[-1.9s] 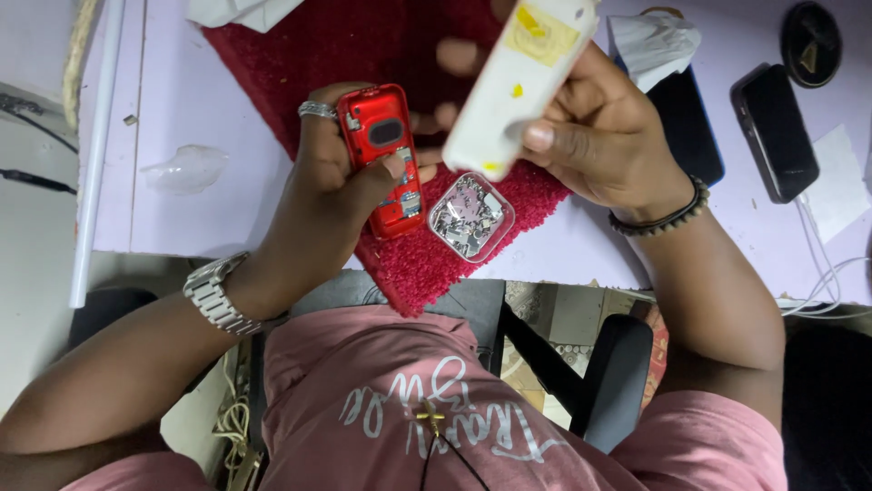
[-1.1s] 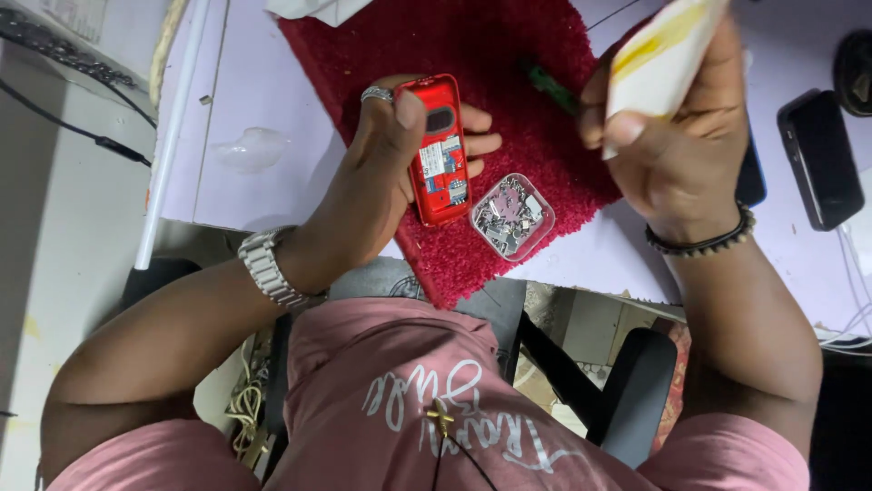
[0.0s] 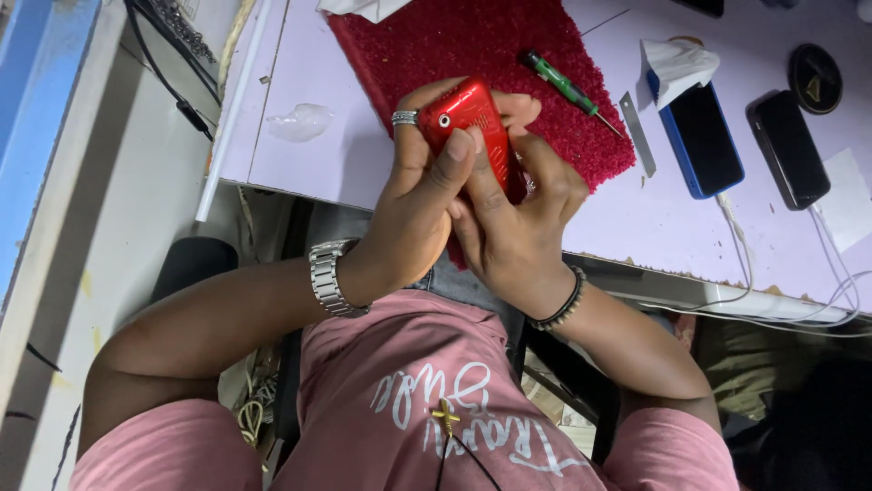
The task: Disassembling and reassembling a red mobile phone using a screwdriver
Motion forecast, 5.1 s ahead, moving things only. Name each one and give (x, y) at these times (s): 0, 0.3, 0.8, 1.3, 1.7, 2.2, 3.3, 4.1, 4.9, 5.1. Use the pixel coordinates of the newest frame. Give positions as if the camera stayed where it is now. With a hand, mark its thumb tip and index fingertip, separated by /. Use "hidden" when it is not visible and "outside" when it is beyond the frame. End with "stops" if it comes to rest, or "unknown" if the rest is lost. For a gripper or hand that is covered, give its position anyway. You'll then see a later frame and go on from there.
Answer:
red mobile phone: (473, 147) (460, 149) (468, 175) (521, 186) (501, 185) (510, 196) (507, 135) (471, 119) (489, 132) (495, 134)
phone back cover, red outside and white inside: (471, 139) (461, 143) (470, 172) (526, 180) (500, 180) (507, 191) (509, 121) (468, 116) (494, 131) (500, 132)
left hand: (460, 136)/(475, 89) (443, 114)/(471, 97) (471, 123)/(460, 88) (472, 154)/(520, 123) (440, 152)/(495, 140) (464, 146)/(504, 142) (488, 138)/(450, 79) (500, 139)/(483, 89) (517, 169)/(470, 48) (522, 170)/(477, 55)
right hand: (453, 202)/(477, 144) (445, 235)/(493, 158) (505, 206)/(486, 164) (543, 213)/(601, 185) (490, 215)/(543, 155) (482, 215)/(540, 179) (536, 185)/(569, 172) (494, 211)/(513, 167) (516, 210)/(562, 148) (525, 215)/(556, 154)

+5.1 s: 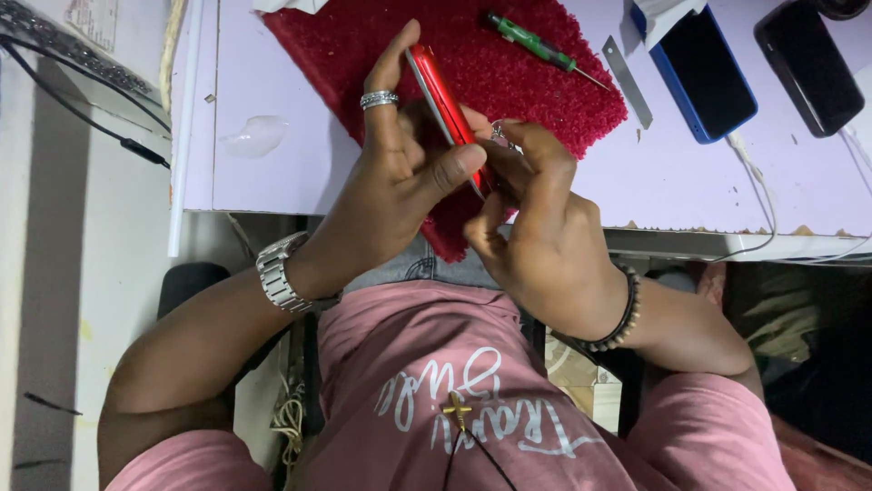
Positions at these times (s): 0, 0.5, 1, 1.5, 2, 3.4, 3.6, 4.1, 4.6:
red mobile phone: (444, 119) (409, 85) (396, 78) (477, 143) (438, 93) (392, 67) (397, 65) (376, 65) (349, 59)
phone back cover, red outside and white inside: (452, 115) (478, 42) (456, 20) stops
white charging cable: (737, 147) (737, 147) (737, 147) (737, 147) (736, 124) (454, 128) (455, 124) (454, 140) (438, 157)
left hand: (476, 156)/(410, 33) (431, 106)/(381, 6) (407, 95)/(390, 32) (485, 154)/(486, 101) (448, 113)/(440, 48) (336, 62)/(444, 58) (343, 62)/(455, 57) (355, 73)/(428, 49) (380, 86)/(386, 34)
right hand: (496, 200)/(514, 130) (529, 95)/(535, 43) (697, 32)/(697, 35) (746, 150)/(758, 133) (750, 125)/(747, 115) (478, 143)/(466, 125) (481, 140)/(462, 123) (472, 164)/(484, 142) (457, 177)/(464, 170)

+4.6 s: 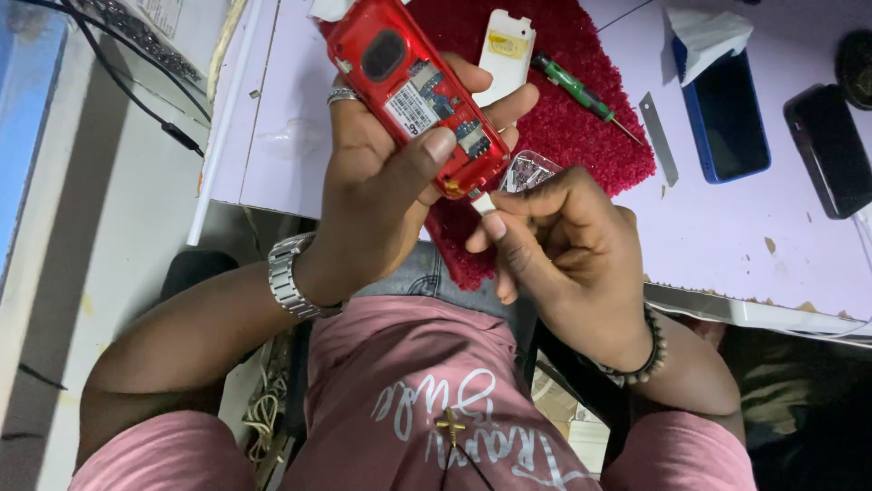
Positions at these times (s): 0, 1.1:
red mobile phone: (417, 101) (448, 113)
white charging cable: (484, 205) (550, 165)
left hand: (445, 134)/(453, 80) (353, 124)/(471, 61)
right hand: (494, 222)/(501, 216) (567, 161)/(567, 152)

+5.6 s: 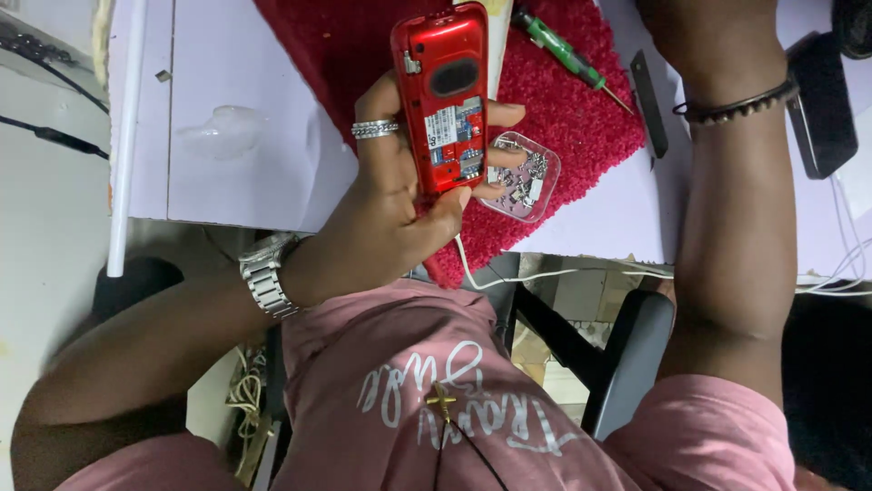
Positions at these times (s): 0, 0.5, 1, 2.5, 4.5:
red mobile phone: (444, 102) (444, 105) (447, 102) (463, 123) (442, 93)
white charging cable: (461, 248) (460, 217) (472, 231) (476, 250) (460, 201)
thin metal tweezers: hidden hidden (540, 125) (552, 148) hidden
left hand: (467, 189)/(435, 77) (445, 162)/(454, 87) (481, 187)/(440, 82) (479, 196)/(451, 96) (423, 138)/(444, 81)

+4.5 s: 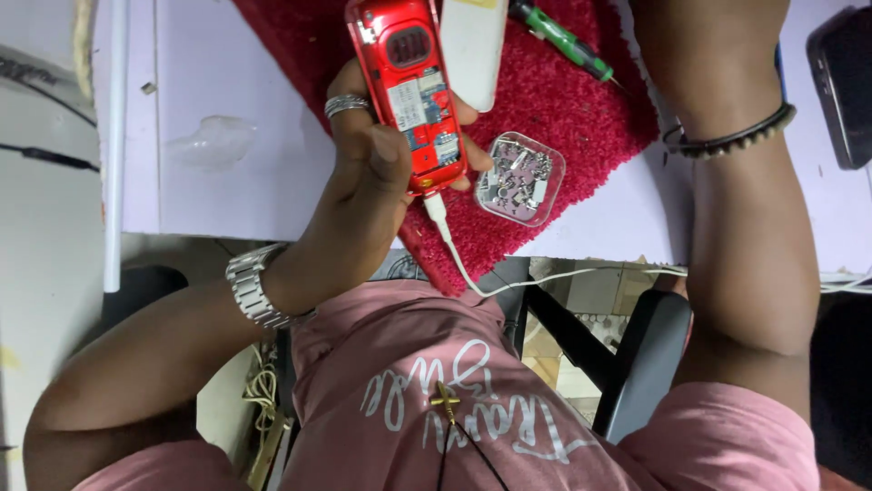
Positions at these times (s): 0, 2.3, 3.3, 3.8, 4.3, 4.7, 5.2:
red mobile phone: (410, 95) (404, 97) (443, 112) (438, 112) (430, 102) (428, 100) (436, 105)
white charging cable: (436, 210) (412, 212) (436, 227) (436, 223) (429, 214) (427, 213) (437, 217)
thin metal tweezers: hidden hidden (518, 140) (538, 136) (525, 151) (528, 152) (535, 126)
left hand: (385, 148)/(417, 81) (317, 112)/(423, 76) (452, 165)/(447, 100) (447, 167)/(436, 93) (434, 142)/(432, 78) (433, 140)/(432, 78) (444, 163)/(431, 90)
right hand: outside/(661, 6) outside (537, 122)/(529, 133) (502, 144)/(515, 149) (483, 163)/(497, 173) (480, 169)/(498, 177) (495, 134)/(503, 137)

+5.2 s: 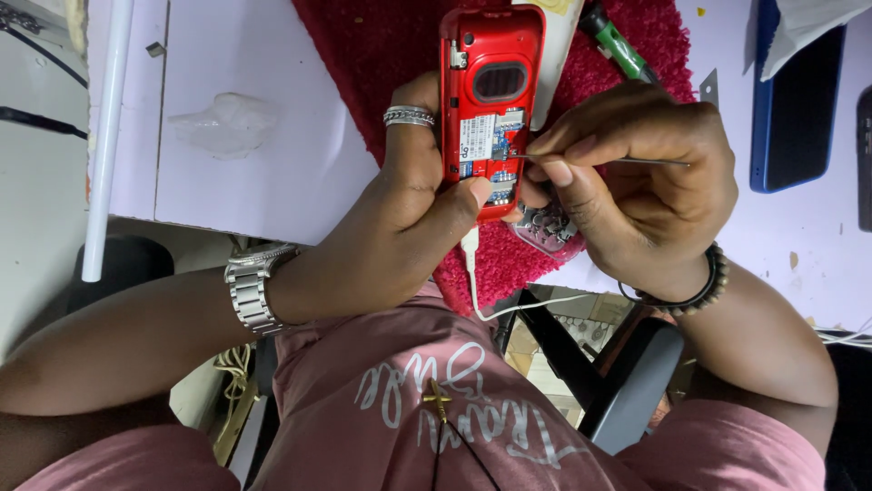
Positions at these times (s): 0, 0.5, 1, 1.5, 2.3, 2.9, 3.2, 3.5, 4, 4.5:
thin metal tweezers: (597, 160) (594, 161) (560, 159) (545, 166) (501, 180) (497, 180) (495, 180) (498, 181) (521, 164) (557, 153)
left hand: (488, 185)/(484, 98) (488, 179)/(487, 101) (490, 180)/(484, 90) (483, 181)/(490, 98) (476, 182)/(487, 93) (478, 179)/(485, 96) (473, 183)/(487, 105) (477, 181)/(487, 120) (477, 178)/(483, 90) (483, 176)/(487, 79)
right hand: (550, 161)/(556, 164) (545, 164)/(556, 173) (536, 166)/(546, 175) (536, 172)/(543, 183) (523, 199)/(540, 220) (517, 207)/(533, 234) (512, 217)/(529, 248) (526, 216)/(533, 230) (532, 175)/(524, 163) (552, 155)/(580, 145)

